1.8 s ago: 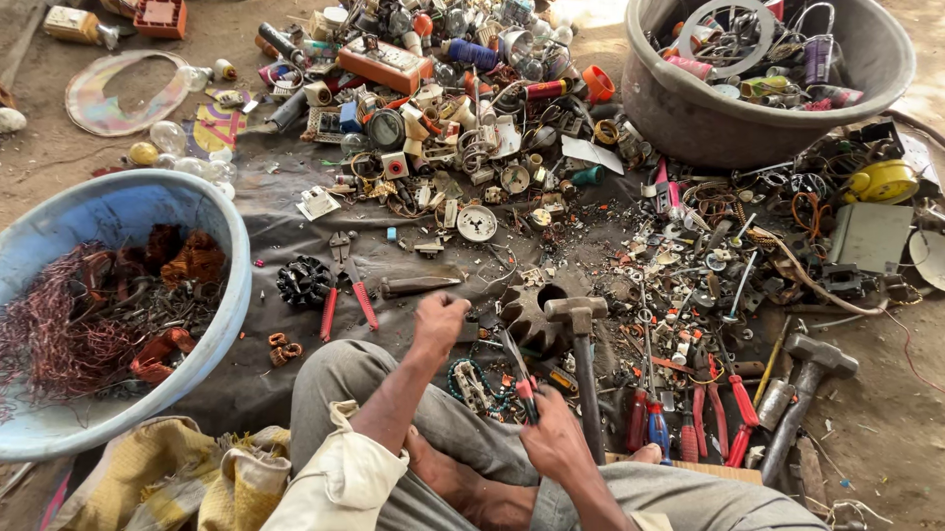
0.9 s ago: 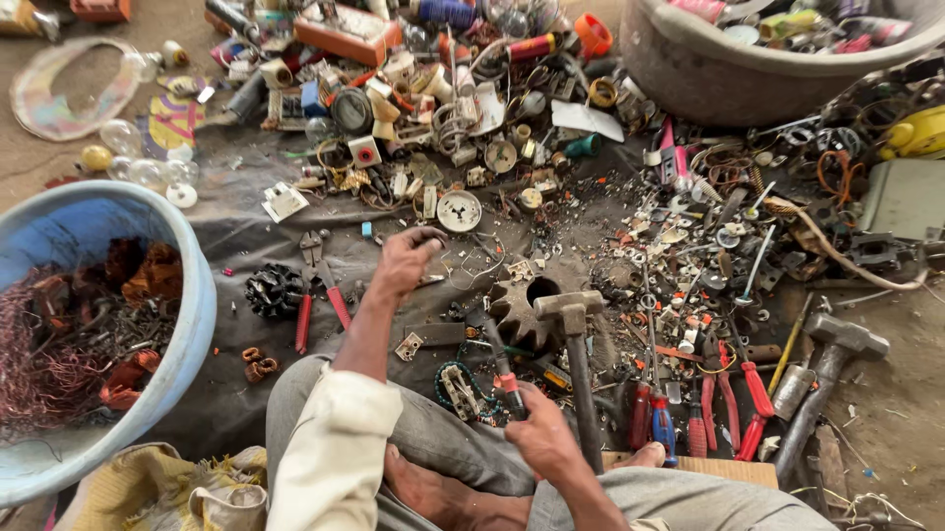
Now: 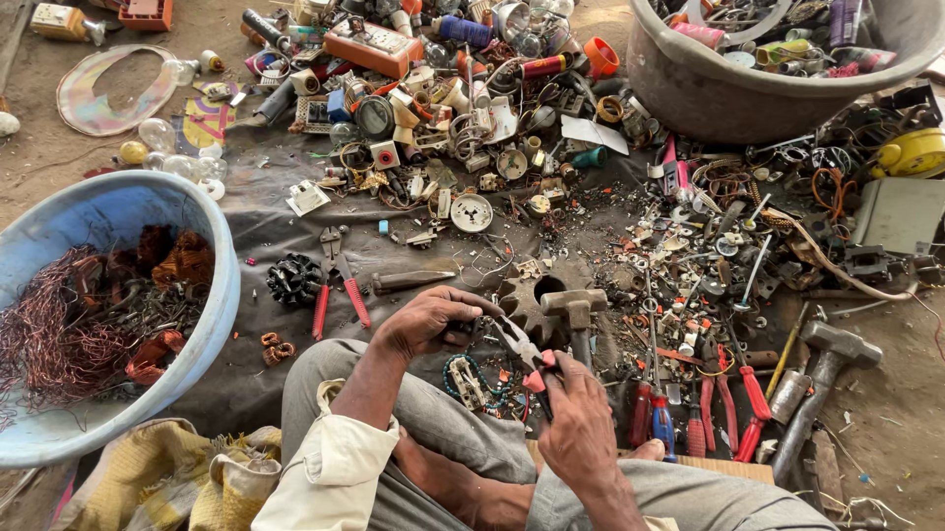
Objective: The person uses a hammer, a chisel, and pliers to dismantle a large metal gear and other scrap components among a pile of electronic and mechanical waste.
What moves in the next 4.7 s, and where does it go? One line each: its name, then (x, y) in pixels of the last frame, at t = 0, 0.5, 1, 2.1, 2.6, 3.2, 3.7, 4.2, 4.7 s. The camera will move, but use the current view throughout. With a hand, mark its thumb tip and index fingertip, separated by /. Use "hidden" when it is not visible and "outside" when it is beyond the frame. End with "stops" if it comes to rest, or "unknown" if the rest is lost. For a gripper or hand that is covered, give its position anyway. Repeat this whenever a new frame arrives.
red and black handled pliers: (534, 366) (527, 369) (524, 372) (519, 364) (531, 361) (525, 371) (521, 375) (513, 371) (506, 365)
small dark scrap component: (472, 323) (473, 322) (492, 316) (485, 305) (498, 307) (490, 312) (503, 310) hidden hidden
left hand: (480, 313)/(498, 313) (479, 317)/(496, 318) (493, 295)/(499, 311) (479, 284)/(496, 288) (494, 291)/(503, 293) (498, 312)/(498, 315) (506, 309)/(504, 324) (540, 375)/(520, 381) (525, 373)/(511, 366)
right hand: (543, 404)/(546, 371) (537, 402)/(543, 380) (527, 397)/(528, 387) (537, 405)/(529, 369) (528, 404)/(525, 370) (532, 415)/(529, 382) (520, 415)/(508, 400) (515, 403)/(507, 380) (495, 398)/(489, 380)

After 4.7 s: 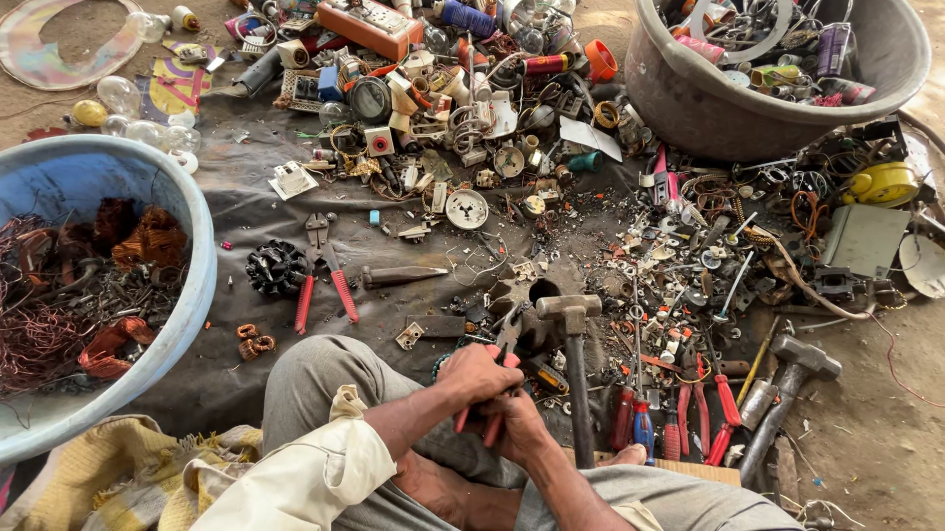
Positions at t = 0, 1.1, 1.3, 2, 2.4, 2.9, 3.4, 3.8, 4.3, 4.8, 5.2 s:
red and black handled pliers: (496, 369) (453, 312) (451, 309) (440, 324) (442, 309) (438, 308) (486, 384) (503, 372) (471, 414) stops
small metal-handled hammer: (574, 348) (567, 318) (539, 319) (534, 325) (623, 341) (551, 348) (565, 387) (589, 386) stops
small dark scrap component: hidden (503, 293) (506, 293) (506, 295) (506, 296) (506, 295) (575, 349) (577, 357) (555, 360) (542, 368) (530, 376)
left hand: (517, 379)/(501, 370) (464, 328)/(459, 331) (462, 325)/(459, 331) (461, 328)/(464, 330) (459, 331)/(460, 332) (463, 327)/(464, 330) (505, 399)/(507, 384) (511, 411)/(506, 400) (525, 352)/(511, 340) (543, 345)/(543, 359) (528, 353)/(529, 367)
right hand: (483, 401)/(477, 383) (559, 370)/(585, 336) (542, 368)/(570, 339) (550, 364)/(575, 337) (594, 360)/(607, 355) (569, 381)/(571, 382) (579, 364)/(590, 337) (597, 351)/(587, 346) (574, 355)/(568, 346) (563, 367)/(555, 356) (552, 369)/(540, 363)

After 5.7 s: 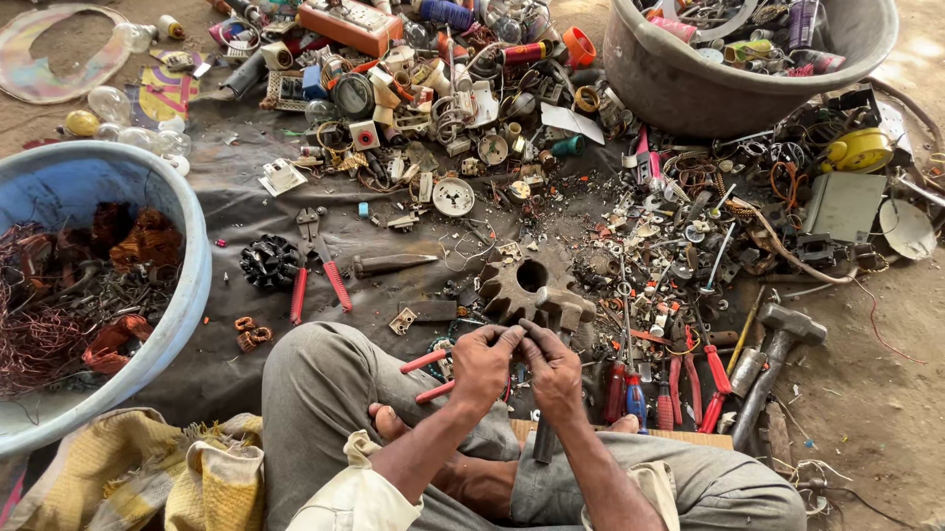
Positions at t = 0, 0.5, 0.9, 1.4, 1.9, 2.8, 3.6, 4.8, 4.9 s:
small dark scrap component: (517, 339) (517, 344) (500, 335) (514, 340) (568, 339) hidden hidden hidden hidden
left hand: (517, 329)/(518, 335) (514, 328)/(517, 338) (484, 314)/(496, 318) (490, 310)/(513, 327) (469, 307)/(501, 308) (212, 235)/(194, 231) (412, 192)/(405, 198) (390, 216)/(388, 210) (391, 219)/(389, 215)
right hand: (524, 341)/(520, 323) (529, 347)/(517, 330) (520, 349)/(520, 336) (545, 339)/(542, 329) (582, 325)/(576, 317) (557, 330)/(552, 322) (524, 336)/(524, 328) (627, 302)/(611, 298) (593, 310)/(583, 307)

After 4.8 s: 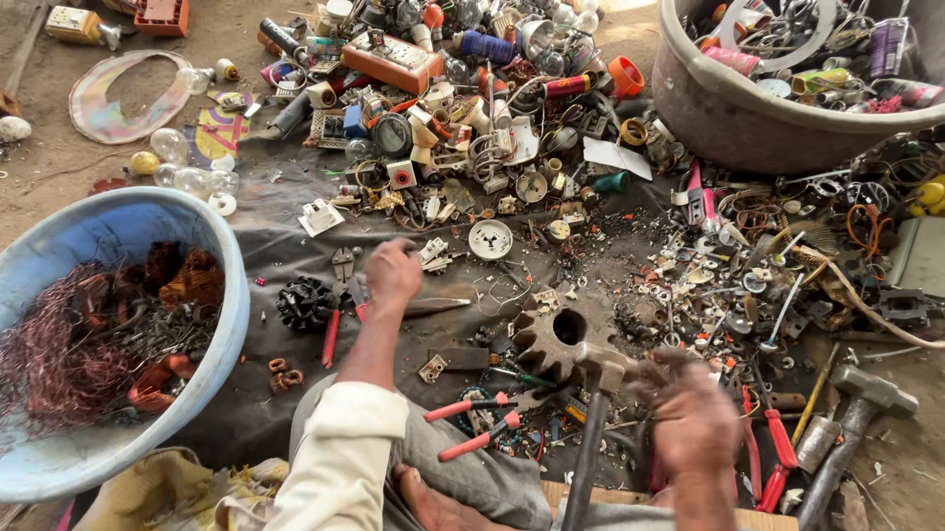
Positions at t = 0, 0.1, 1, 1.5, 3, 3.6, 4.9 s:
small metal-handled hammer: (598, 407) (598, 407) (586, 394) (577, 357) (577, 375) (581, 350) (579, 361)
left hand: (416, 257)/(415, 249) (418, 258)/(416, 253) (513, 336)/(517, 333) (507, 339)/(508, 342) (516, 324)/(519, 314) (517, 332)/(518, 329) (513, 334)/(519, 330)
right hand: (665, 369)/(647, 363) (627, 374)/(616, 367) (577, 406)/(577, 410) (566, 384)/(588, 364) (565, 390)/(563, 384) (566, 383)/(592, 353) (563, 397)/(587, 369)

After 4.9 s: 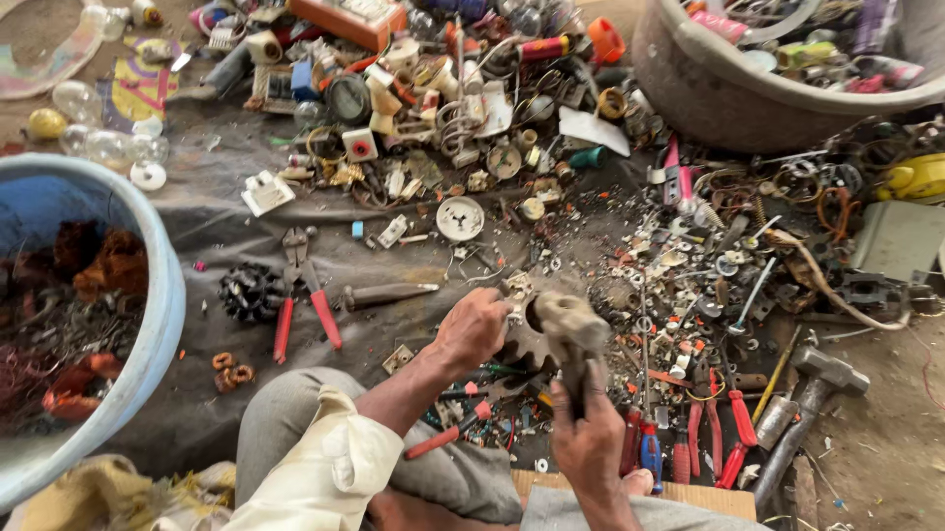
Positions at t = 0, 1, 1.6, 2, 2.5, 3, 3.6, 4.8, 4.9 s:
small metal-handled hammer: (571, 351) (546, 349) (562, 350) (561, 346) (565, 353) (577, 351) (565, 348) (568, 354) (571, 353)
left hand: (499, 319)/(505, 315) (503, 323)/(506, 312) (501, 314)/(499, 313) (500, 313)/(498, 310) (508, 314)/(507, 311) (501, 318)/(511, 290) (498, 319)/(522, 282) (516, 322)/(520, 303) (522, 320)/(521, 296)
right hand: (553, 387)/(576, 358) (543, 381)/(568, 356) (549, 383)/(571, 354) (551, 378)/(570, 350) (553, 380)/(570, 356) (554, 382)/(577, 351) (552, 376)/(572, 347) (559, 374)/(552, 369) (562, 373)/(554, 369)

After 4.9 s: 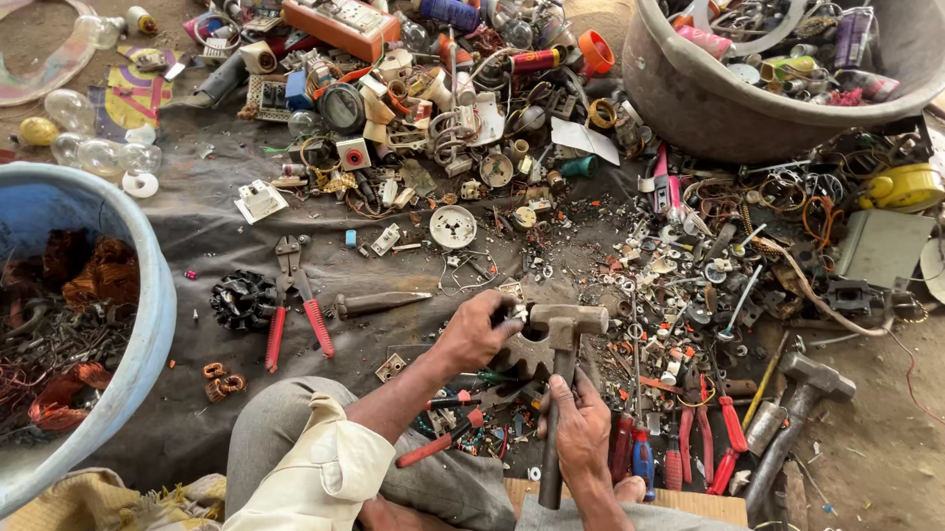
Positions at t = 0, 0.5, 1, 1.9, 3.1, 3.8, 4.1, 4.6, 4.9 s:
small metal-handled hammer: (564, 360) (566, 360) (553, 357) (561, 349) (566, 361) (566, 363) (563, 364) (524, 346) (564, 357)
left hand: (515, 327)/(514, 303) (504, 327)/(499, 315) (496, 331)/(491, 318) (505, 337)/(503, 317) (509, 341)/(508, 315) (500, 320)/(501, 311) (501, 328)/(501, 310) (456, 276)/(455, 280) (468, 274)/(468, 280)
right hand: (556, 380)/(548, 375) (557, 380)/(550, 372) (541, 386)/(551, 365) (545, 386)/(568, 352) (549, 389)/(571, 356) (558, 384)/(556, 372) (553, 386)/(552, 372) (526, 375)/(544, 348) (559, 391)/(557, 375)

